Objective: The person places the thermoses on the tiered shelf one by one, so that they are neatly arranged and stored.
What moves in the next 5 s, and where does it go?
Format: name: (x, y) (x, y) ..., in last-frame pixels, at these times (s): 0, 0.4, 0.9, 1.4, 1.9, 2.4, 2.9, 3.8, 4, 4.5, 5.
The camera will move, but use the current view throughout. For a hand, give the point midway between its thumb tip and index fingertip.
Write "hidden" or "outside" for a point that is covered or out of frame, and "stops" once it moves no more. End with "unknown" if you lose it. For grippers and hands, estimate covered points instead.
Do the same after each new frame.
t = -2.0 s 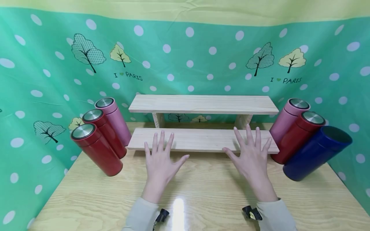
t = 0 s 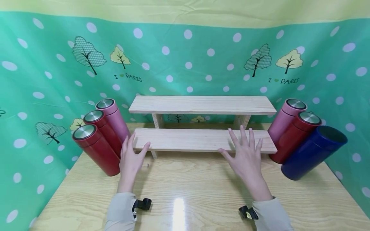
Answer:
blue thermos: (313, 152) (313, 152) (313, 152) (313, 152) (313, 152) (313, 152) (313, 152) (313, 152) (314, 153) (318, 155) (323, 151)

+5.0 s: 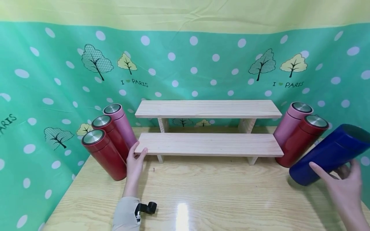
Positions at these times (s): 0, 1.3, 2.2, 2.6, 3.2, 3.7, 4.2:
blue thermos: (331, 154) (297, 135) (280, 118) (272, 108) (266, 94) (261, 85) (256, 80)
right hand: (328, 159) (296, 138) (278, 120) (272, 110) (265, 93) (262, 83) (256, 77)

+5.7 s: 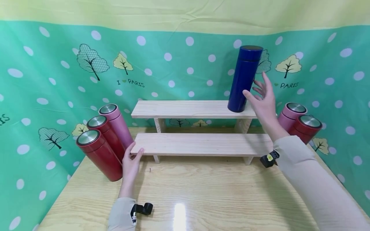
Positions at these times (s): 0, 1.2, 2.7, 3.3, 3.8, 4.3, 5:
red thermos with silver lid: (302, 133) (302, 133) (302, 133) (302, 133) (302, 133) (297, 142) (298, 142)
right hand: (254, 79) (282, 126) (312, 152) (305, 145) (299, 142) stops

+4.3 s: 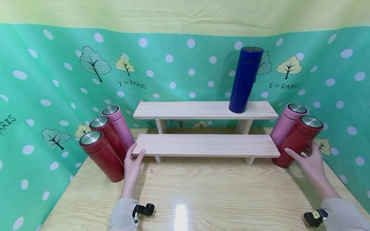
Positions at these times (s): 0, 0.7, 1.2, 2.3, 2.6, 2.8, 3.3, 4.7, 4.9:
red thermos with silver lid: (298, 142) (300, 142) (312, 140) (302, 131) (292, 129) (287, 126) (269, 122) (232, 96) (227, 92)
right hand: (297, 142) (299, 143) (311, 142) (301, 134) (292, 132) (286, 129) (268, 124) (231, 95) (226, 91)

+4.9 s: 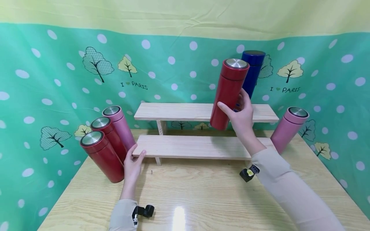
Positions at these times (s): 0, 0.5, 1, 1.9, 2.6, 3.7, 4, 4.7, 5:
red thermos with silver lid: (228, 94) (221, 87) (217, 84) stops
right hand: (228, 93) (220, 85) (217, 81) (214, 79) (216, 81) (248, 114) (259, 126) (287, 142) (296, 141)

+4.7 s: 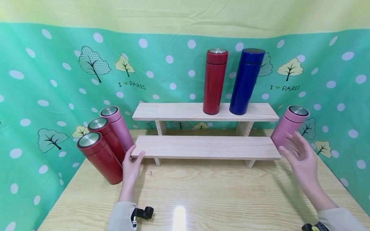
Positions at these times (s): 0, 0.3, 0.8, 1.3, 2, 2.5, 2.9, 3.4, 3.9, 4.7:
pink thermos with silver lid: (288, 128) (288, 128) (288, 128) (288, 128) (289, 129) (289, 129) (290, 131) (295, 132) (300, 128) (305, 124)
right hand: (288, 141) (296, 140) (298, 139) (293, 135) (291, 131) (289, 131) (291, 132) (296, 133) (303, 131) (307, 126)

